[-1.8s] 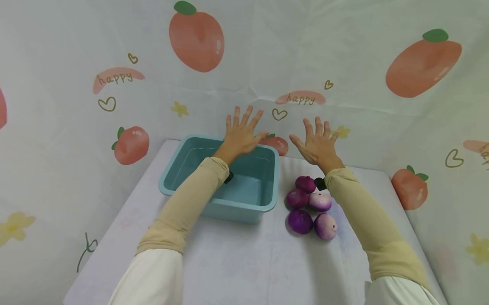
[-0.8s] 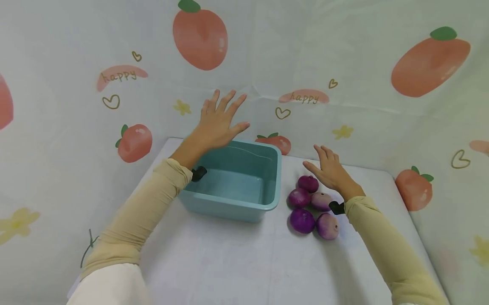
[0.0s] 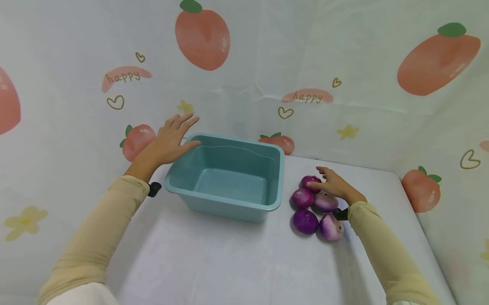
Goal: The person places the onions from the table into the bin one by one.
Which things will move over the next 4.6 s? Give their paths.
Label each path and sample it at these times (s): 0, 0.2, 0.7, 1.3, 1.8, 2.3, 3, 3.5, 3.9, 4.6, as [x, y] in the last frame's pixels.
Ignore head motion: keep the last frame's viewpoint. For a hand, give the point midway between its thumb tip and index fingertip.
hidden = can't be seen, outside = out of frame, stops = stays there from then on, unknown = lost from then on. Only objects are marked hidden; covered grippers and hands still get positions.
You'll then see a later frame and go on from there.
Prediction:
small magenta onion: [310, 183] [310, 183] [310, 183] [310, 181] [312, 166] [297, 151] [248, 143] [216, 151] [206, 158] [208, 171]
left hand: [196, 130] [193, 141] [187, 147] stops
right hand: [311, 176] [311, 179] [309, 180] [309, 178] [311, 164] [296, 149] [245, 142] [212, 149] [202, 157] [204, 171]

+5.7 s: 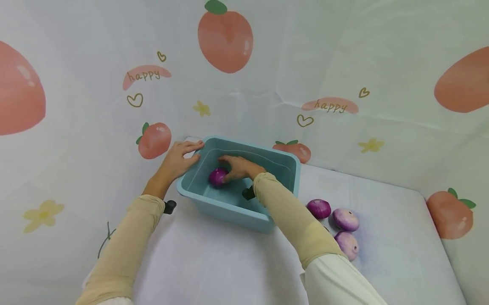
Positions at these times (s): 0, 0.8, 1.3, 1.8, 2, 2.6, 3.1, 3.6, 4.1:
streaked magenta onion: [319, 209] [319, 209] [319, 209] [319, 209] [319, 209] [320, 210] [321, 202] [320, 181] [291, 167]
right hand: [217, 170] [252, 143] [313, 163] [323, 190] [320, 196] [315, 207] [317, 200] [317, 179] [287, 165]

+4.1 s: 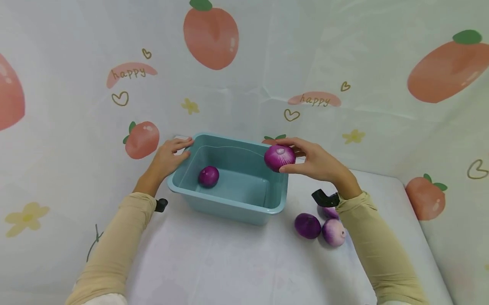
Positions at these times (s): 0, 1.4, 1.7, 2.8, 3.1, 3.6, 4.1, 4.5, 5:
streaked magenta onion: [280, 158] [203, 166] [203, 173] [202, 189] stops
right hand: [275, 158] [199, 163] [198, 171] [198, 187] [200, 188] [200, 181] [224, 166] [274, 163] [326, 175]

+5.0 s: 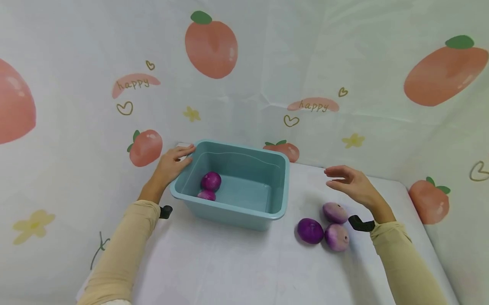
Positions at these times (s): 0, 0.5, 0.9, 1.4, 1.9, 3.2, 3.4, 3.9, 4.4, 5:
pale purple-white onion: [335, 213] [335, 213] [335, 213] [333, 211] [334, 204] [266, 152] [252, 153] [229, 159] [225, 174] [229, 179]
right hand: [326, 178] [336, 196] [336, 201] [330, 206] [331, 199] [261, 149] [246, 150] [222, 158] [218, 171] [222, 178]

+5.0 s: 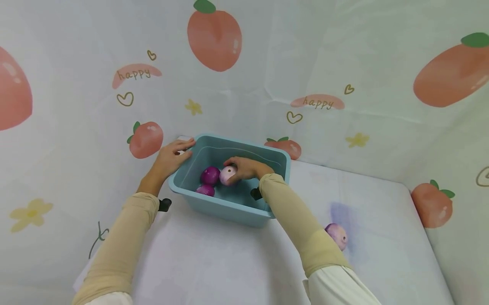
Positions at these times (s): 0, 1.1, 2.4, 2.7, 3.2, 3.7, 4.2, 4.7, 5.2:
large dark purple onion: [308, 232] [308, 232] [308, 232] [308, 232] [304, 230] [304, 230] [306, 210] [305, 187] [271, 166]
right hand: [222, 174] [219, 170] [311, 203] [308, 216] [303, 224] [302, 226] [307, 205] [306, 182] [270, 159]

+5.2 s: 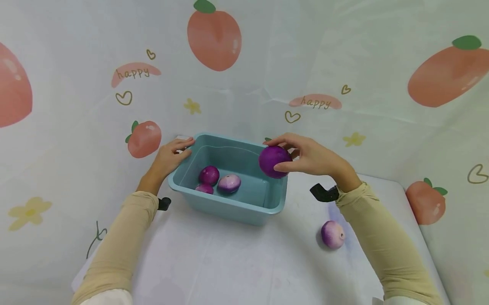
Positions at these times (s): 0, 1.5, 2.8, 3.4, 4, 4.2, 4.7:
large dark purple onion: [275, 162] [215, 177] [227, 194] stops
right hand: [270, 157] [210, 175] [213, 187] [209, 169] [264, 169] [288, 171] [319, 192]

